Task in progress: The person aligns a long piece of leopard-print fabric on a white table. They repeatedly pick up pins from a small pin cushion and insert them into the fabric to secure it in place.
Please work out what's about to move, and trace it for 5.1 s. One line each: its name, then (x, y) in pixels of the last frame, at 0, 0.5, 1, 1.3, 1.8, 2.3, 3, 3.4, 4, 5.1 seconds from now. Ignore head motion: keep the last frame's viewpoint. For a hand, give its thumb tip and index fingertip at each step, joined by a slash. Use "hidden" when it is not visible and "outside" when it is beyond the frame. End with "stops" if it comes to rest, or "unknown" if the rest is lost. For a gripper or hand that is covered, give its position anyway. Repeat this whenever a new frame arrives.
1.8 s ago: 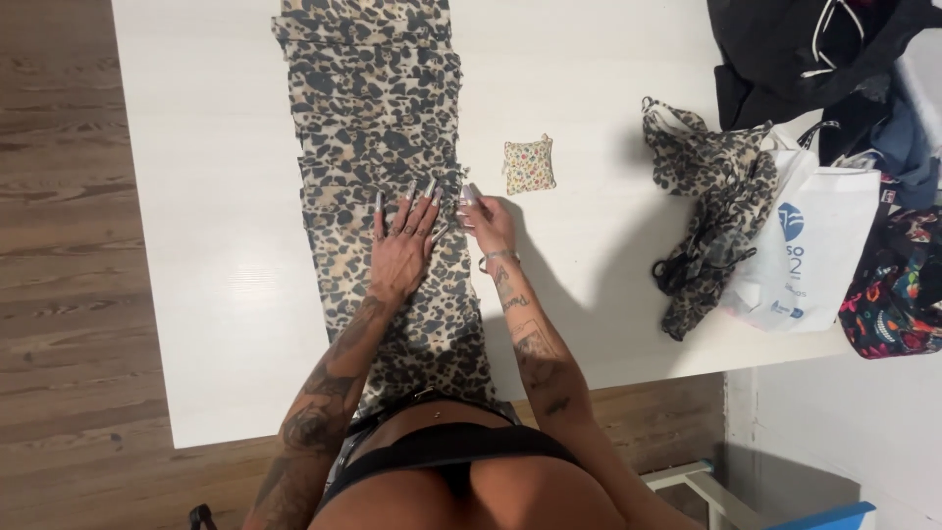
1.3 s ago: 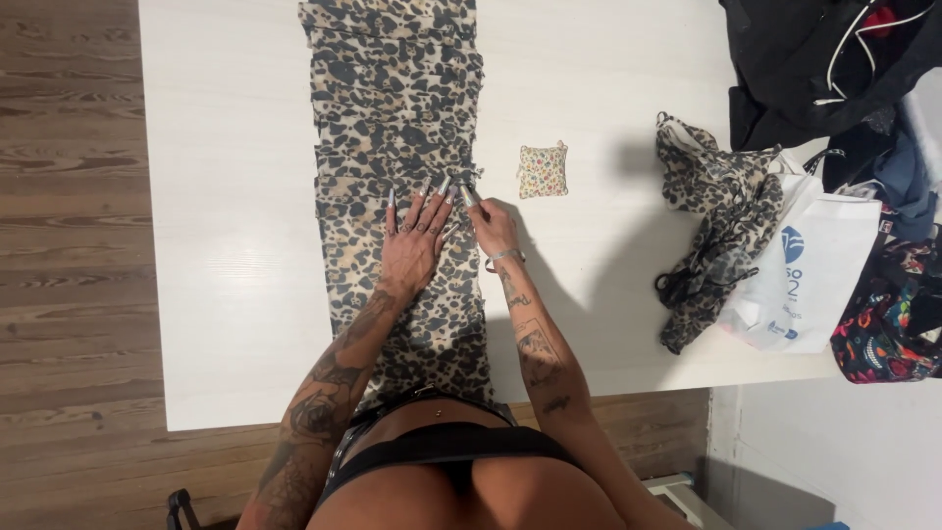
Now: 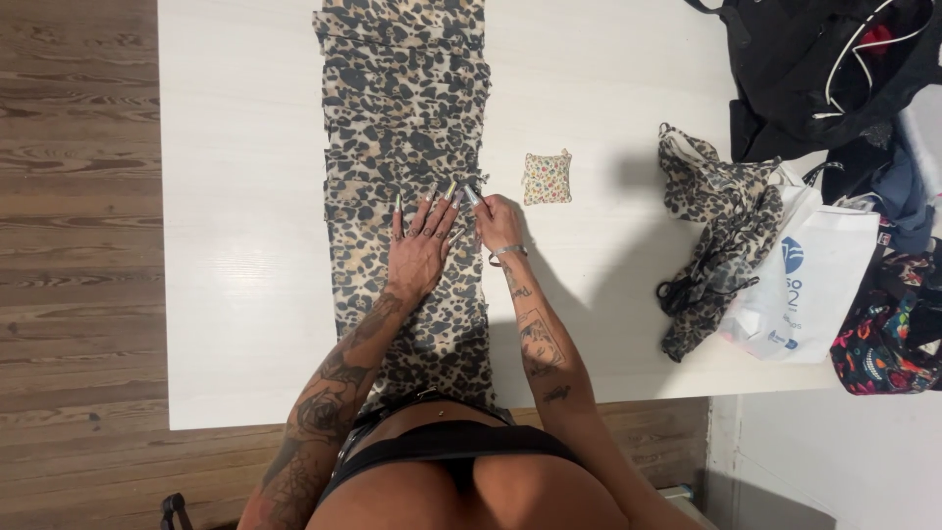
left hand: (452, 236)/(458, 204) (451, 238)/(456, 205) (447, 238)/(454, 204) (448, 239)/(453, 205) (447, 238)/(453, 205) (448, 238)/(446, 200) (451, 236)/(451, 205) (451, 236)/(451, 201) (438, 242)/(428, 201) (457, 222)/(466, 188)
right hand: (477, 204)/(477, 214) (500, 194)/(498, 202) (477, 194)/(481, 210) (478, 192)/(482, 210) (477, 191)/(479, 208) (471, 196)/(476, 213) (461, 199)/(469, 217) (482, 228)/(486, 200) (460, 224)/(470, 182) (471, 214)/(482, 184)

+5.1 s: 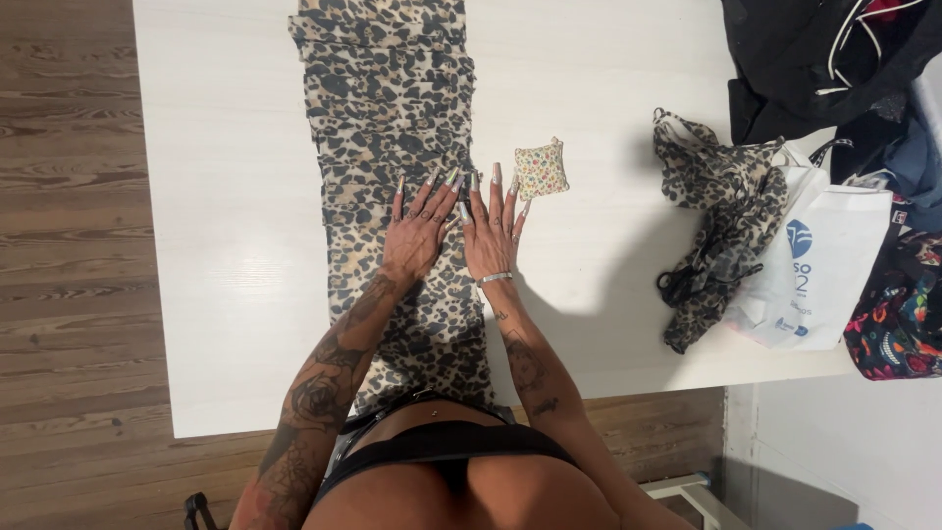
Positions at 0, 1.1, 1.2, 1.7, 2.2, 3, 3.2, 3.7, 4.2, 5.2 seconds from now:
long leopard-print fabric: (396, 200) (396, 200) (396, 200) (396, 200) (396, 200) (401, 226) (399, 225) (404, 214) (401, 225) (402, 231)
left hand: (451, 223)/(458, 189) (442, 217)/(451, 190) (439, 218)/(452, 190) (436, 215)/(455, 175) (345, 223)/(355, 181) (328, 362)/(318, 357) (322, 365)/(307, 356) (345, 286)/(335, 281) (333, 280)/(332, 278) (328, 284)/(315, 263)
right hand: (464, 214)/(473, 183) (454, 214)/(476, 174) (456, 213)/(476, 175) (460, 211)/(477, 173) (447, 227)/(461, 178) (465, 393)/(470, 387) (488, 357)/(494, 342) (470, 269)/(480, 260) (471, 266)/(483, 253) (474, 272)/(487, 255)

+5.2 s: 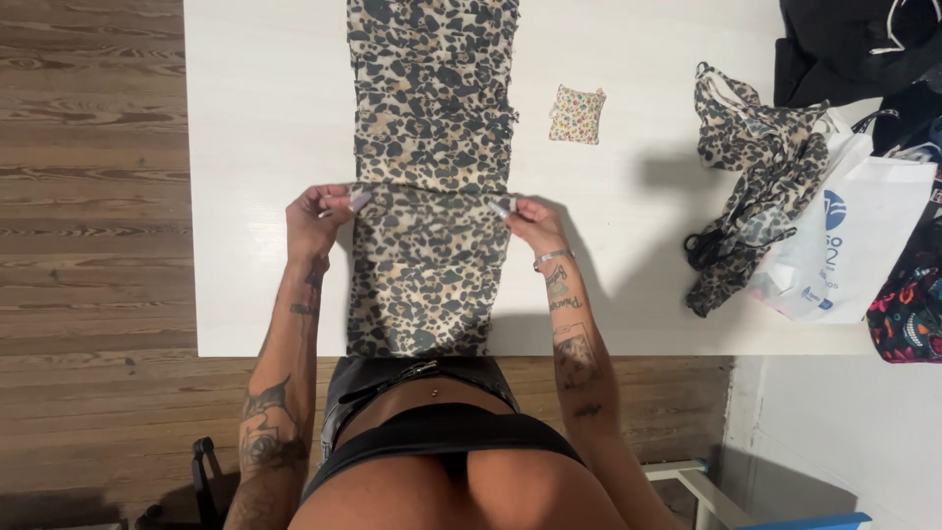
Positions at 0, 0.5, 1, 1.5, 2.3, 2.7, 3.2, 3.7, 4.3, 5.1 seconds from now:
left hand: (356, 211)/(344, 190) (358, 181)/(350, 162) (367, 207)/(355, 186) (354, 234)/(343, 217) (355, 197)/(338, 178) (351, 182)/(336, 167) (354, 186)/(337, 170) (353, 183)/(335, 168) (484, 206)/(501, 187) (481, 207)/(495, 182)
right hand: (500, 215)/(513, 202) (502, 187)/(510, 179) (494, 201)/(503, 195) (497, 232)/(505, 223) (498, 200)/(507, 189) (499, 186)/(505, 174) (499, 188)/(510, 176) (505, 176)/(525, 164) (510, 181)/(527, 173) (487, 261)/(492, 242)

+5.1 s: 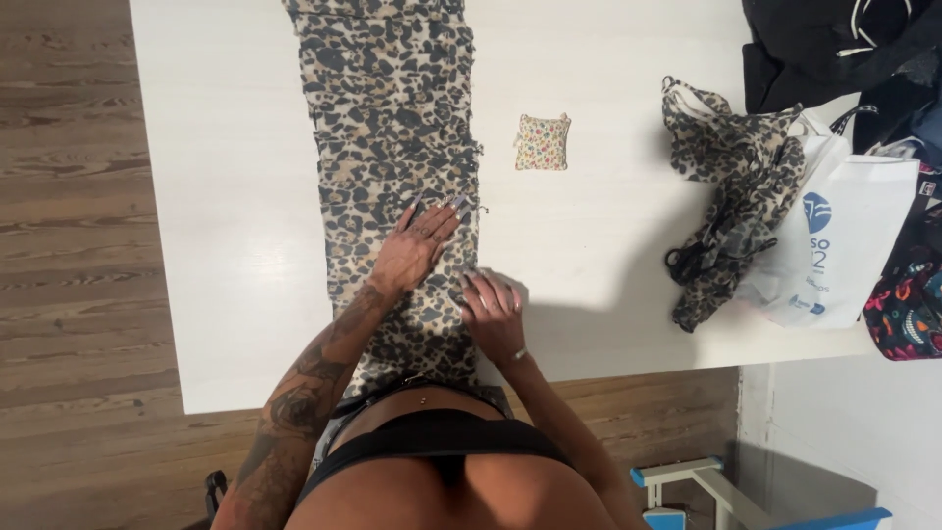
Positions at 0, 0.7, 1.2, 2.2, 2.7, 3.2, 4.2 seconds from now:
short dark thread scrap: (483, 209) (478, 198) (474, 194) (551, 186) (579, 215) (610, 247) hidden
left hand: (448, 242)/(461, 216) (440, 230)/(444, 200) (435, 236)/(443, 209) (449, 231)/(456, 212) stops
right hand: (456, 299)/(460, 279) (475, 205)/(488, 189) (470, 196)/(479, 191) (562, 180)/(573, 168) (713, 207)/(685, 218) (634, 211)/(643, 205) (540, 130)/(549, 124)

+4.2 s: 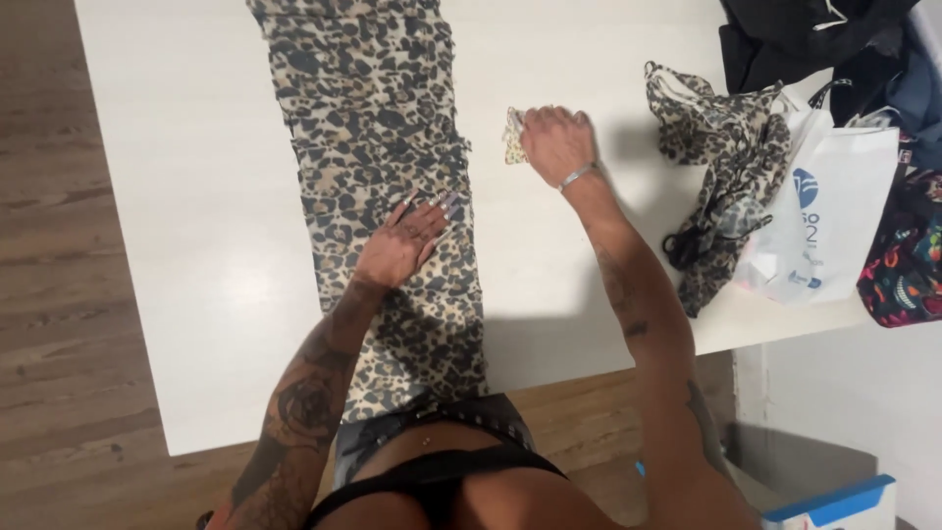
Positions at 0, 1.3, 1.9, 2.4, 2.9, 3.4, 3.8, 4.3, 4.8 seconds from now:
left hand: (442, 241)/(449, 221) (437, 241)/(445, 221) (435, 240)/(444, 219) (436, 241)/(446, 219) (434, 234)/(432, 201) (435, 234)/(432, 202) (435, 237)/(441, 208) stops
right hand: (524, 129)/(533, 123) (471, 199)/(477, 214) (469, 198)/(474, 209) (452, 206)/(459, 215) (468, 200)/(473, 217) (479, 194)/(482, 218) (477, 198)/(484, 219) (469, 200)/(475, 221) (460, 203)/(467, 217)

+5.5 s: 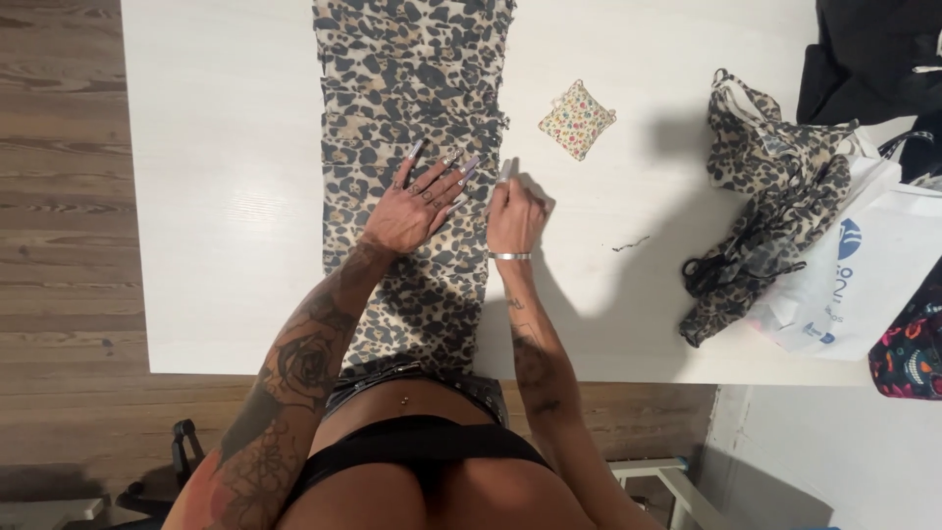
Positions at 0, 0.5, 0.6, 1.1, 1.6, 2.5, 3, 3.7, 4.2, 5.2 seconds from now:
right hand: (503, 179)/(502, 200) (497, 178)/(496, 191) (498, 177)/(498, 187) (486, 176)/(491, 186) (502, 171)/(508, 187) (502, 173)/(506, 196) (499, 176)/(504, 197) (488, 178)/(496, 197) (609, 124)/(613, 130) (594, 120)/(590, 133)

